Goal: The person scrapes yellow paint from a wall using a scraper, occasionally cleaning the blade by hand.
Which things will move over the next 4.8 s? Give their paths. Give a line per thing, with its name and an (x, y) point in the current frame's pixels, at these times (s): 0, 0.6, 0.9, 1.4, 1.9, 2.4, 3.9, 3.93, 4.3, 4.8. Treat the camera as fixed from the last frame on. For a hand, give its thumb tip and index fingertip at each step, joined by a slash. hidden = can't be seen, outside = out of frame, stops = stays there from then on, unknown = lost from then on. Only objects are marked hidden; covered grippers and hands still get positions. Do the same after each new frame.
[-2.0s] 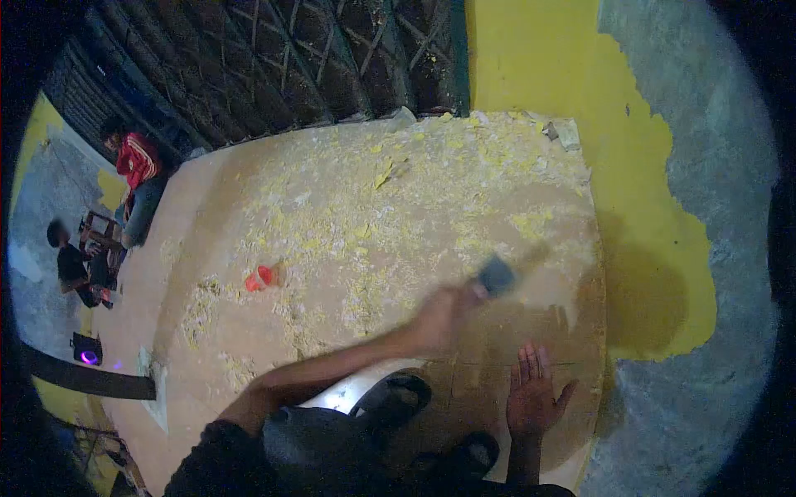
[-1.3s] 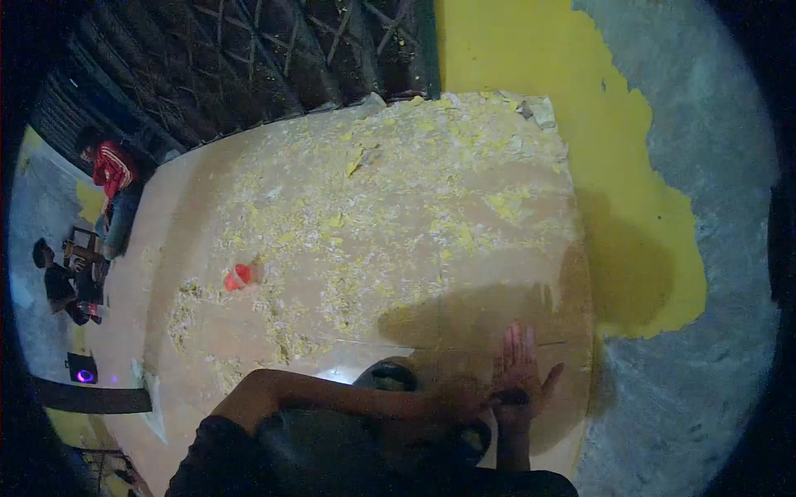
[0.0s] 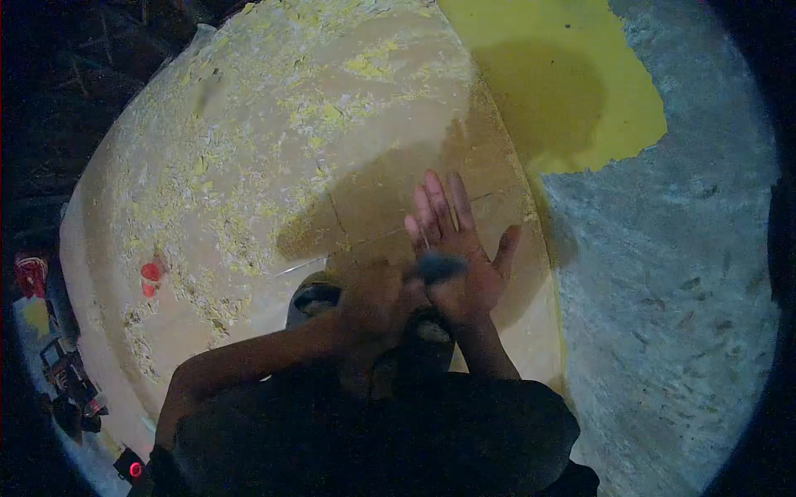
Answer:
metal paint scraper with yellow handle: (425, 270) (373, 192) (400, 203) (416, 258) (393, 207) (404, 214) (354, 264) (356, 264) (344, 254) (592, 266)
left hand: (421, 280)/(405, 274) (367, 206)/(366, 207) (386, 223)/(382, 223) (404, 257)/(396, 251) (335, 198)/(381, 213) (270, 178)/(378, 168) (249, 173)/(353, 146) (248, 177)/(353, 143) (262, 186)/(354, 124) (567, 237)/(648, 165)

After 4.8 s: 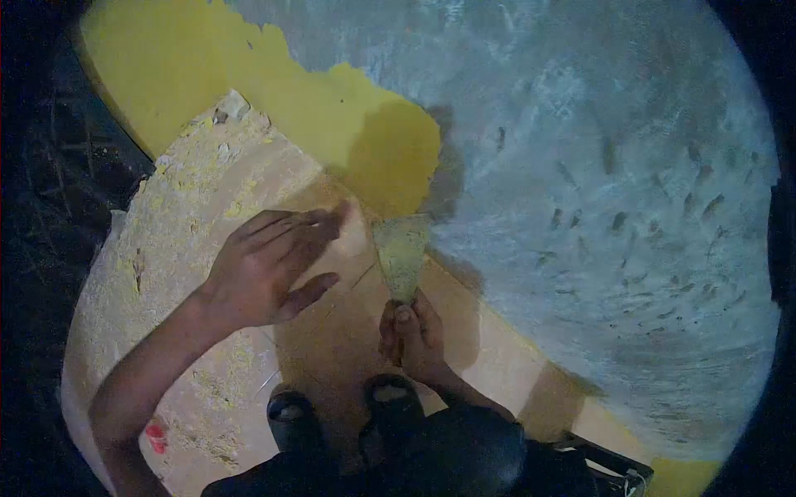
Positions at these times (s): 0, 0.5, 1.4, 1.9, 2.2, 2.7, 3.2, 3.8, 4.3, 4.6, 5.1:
metal paint scraper with yellow handle: (402, 281) (467, 284) (587, 301) (452, 225) (438, 213) (432, 203) (432, 204) (426, 197) (424, 211) (430, 221) (428, 231)
left hand: (329, 280)/(335, 201) (402, 261)/(443, 237) (496, 255)/(513, 211) (455, 230)/(425, 195) (448, 215)/(431, 187) (440, 203)/(431, 185) (438, 203)/(433, 188) (433, 190)/(427, 177) (432, 209)/(429, 193) (435, 214)/(431, 198) (433, 227)/(432, 211)
right hand: (402, 304)/(388, 309) (472, 304)/(446, 310) (568, 336)/(571, 316) (462, 256)/(469, 254) (446, 239)/(449, 245) (436, 233)/(441, 239) (439, 235)/(444, 240) (432, 232)/(442, 239) (425, 240)/(435, 247) (434, 246)/(442, 255) (429, 256)/(438, 263)

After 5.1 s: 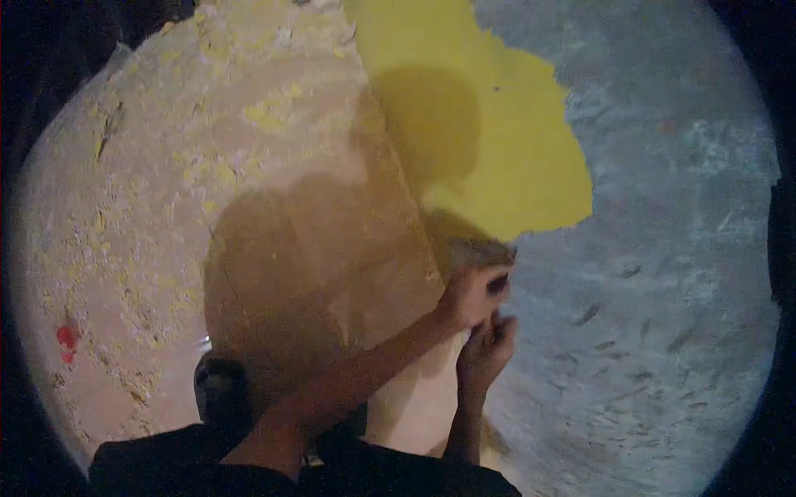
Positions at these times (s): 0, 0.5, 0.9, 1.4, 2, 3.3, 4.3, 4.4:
metal paint scraper with yellow handle: (498, 287) (492, 285) (494, 276) (496, 267) (510, 281) (491, 282) (494, 273) (496, 283)
left hand: (504, 286)/(509, 267) (498, 287)/(505, 263) (499, 278)/(508, 254) (503, 278)/(510, 253) (515, 280)/(526, 252) (495, 276)/(511, 251) (492, 276)/(500, 256) (497, 280)/(503, 249)
right hand: (486, 315)/(490, 325) (481, 315)/(483, 326) (484, 302)/(484, 314) (487, 313)/(487, 323) (501, 310)/(503, 321) (482, 300)/(484, 308) (482, 310)/(487, 312) (486, 318)/(492, 315)

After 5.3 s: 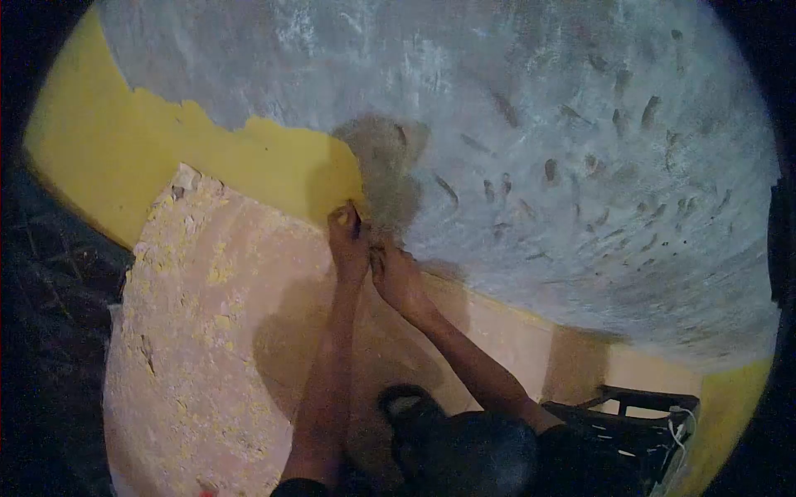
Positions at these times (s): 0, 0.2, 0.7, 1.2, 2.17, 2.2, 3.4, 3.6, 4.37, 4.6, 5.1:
metal paint scraper with yellow handle: (359, 230) (346, 248) (311, 318) (351, 321) (356, 320) (346, 317) (325, 301) (349, 300) (362, 308) (348, 312) (339, 327)
left hand: (364, 218)/(353, 210) (316, 253)/(313, 251) (303, 320)/(305, 326) (341, 331)/(333, 327) (351, 330)/(340, 320) (347, 329)/(336, 318) (319, 320)/(321, 316) (347, 322)/(335, 310) (366, 336)/(358, 319) (356, 334)/(352, 323) (340, 348)/(328, 328)
right hand: (375, 255)/(381, 245) (364, 278)/(366, 279) (374, 293)/(327, 305) (385, 265)/(323, 270) (376, 266)/(318, 268) (377, 267)/(319, 269) (374, 278)/(318, 277) (370, 269)/(314, 271) (356, 266)/(311, 262) (369, 281)/(311, 276) (375, 279)/(315, 277)

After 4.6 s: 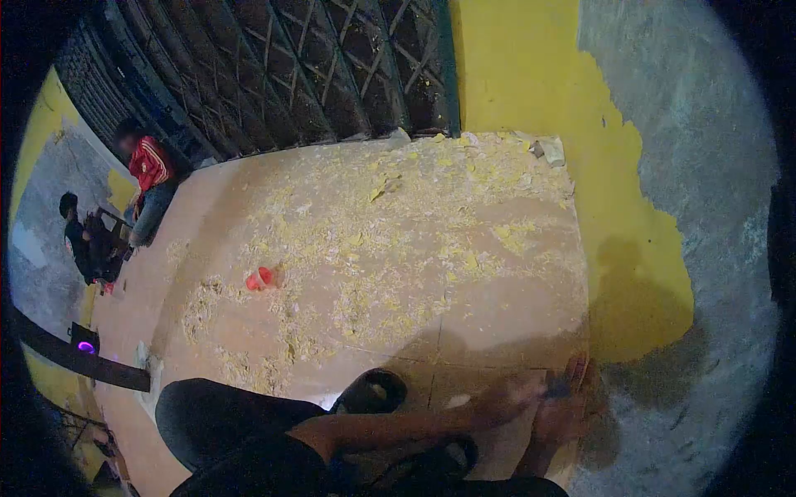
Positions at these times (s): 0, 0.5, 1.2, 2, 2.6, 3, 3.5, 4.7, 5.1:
metal paint scraper with yellow handle: (552, 390) (552, 398) (541, 385) (545, 384) (549, 366) (552, 375) (546, 386) hidden hidden
left hand: (536, 406)/(542, 396) (532, 406)/(547, 389) (541, 379)/(541, 376) (546, 383)/(548, 369) (540, 369)/(532, 363) (547, 371)/(554, 359) (551, 372)/(551, 373) unknown
right hand: (607, 409)/(594, 359) (611, 413)/(595, 363) (550, 394)/(562, 357) (545, 399)/(546, 367) (548, 400)/(558, 368) (547, 399)/(542, 377) (542, 393)/(553, 382) (531, 378)/(529, 362) (543, 380)/(547, 361)

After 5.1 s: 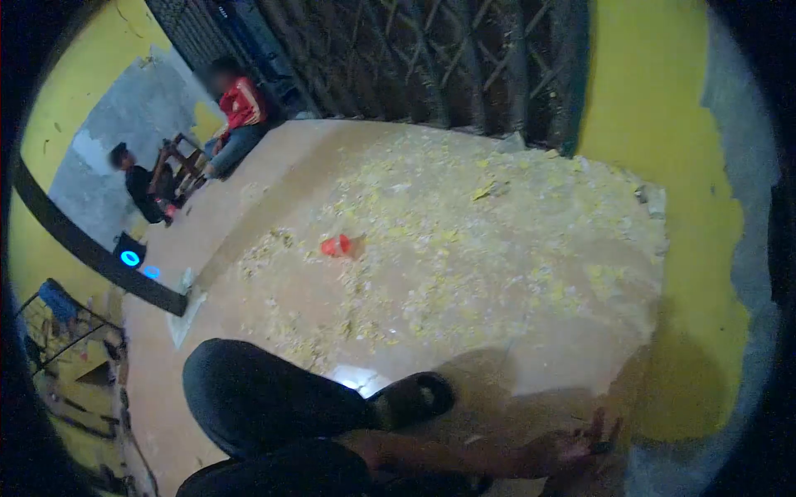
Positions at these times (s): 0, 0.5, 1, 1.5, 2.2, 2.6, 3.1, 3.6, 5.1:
metal paint scraper with yellow handle: hidden hidden hidden hidden hidden hidden hidden (565, 380) (644, 463)
right hand: (593, 437)/(601, 419) (589, 441)/(603, 424) (581, 445)/(600, 426) (584, 436)/(603, 420) (597, 472)/(612, 431) (585, 453)/(602, 438) (557, 444)/(573, 436) (565, 440)/(562, 423) (631, 481)/(626, 485)

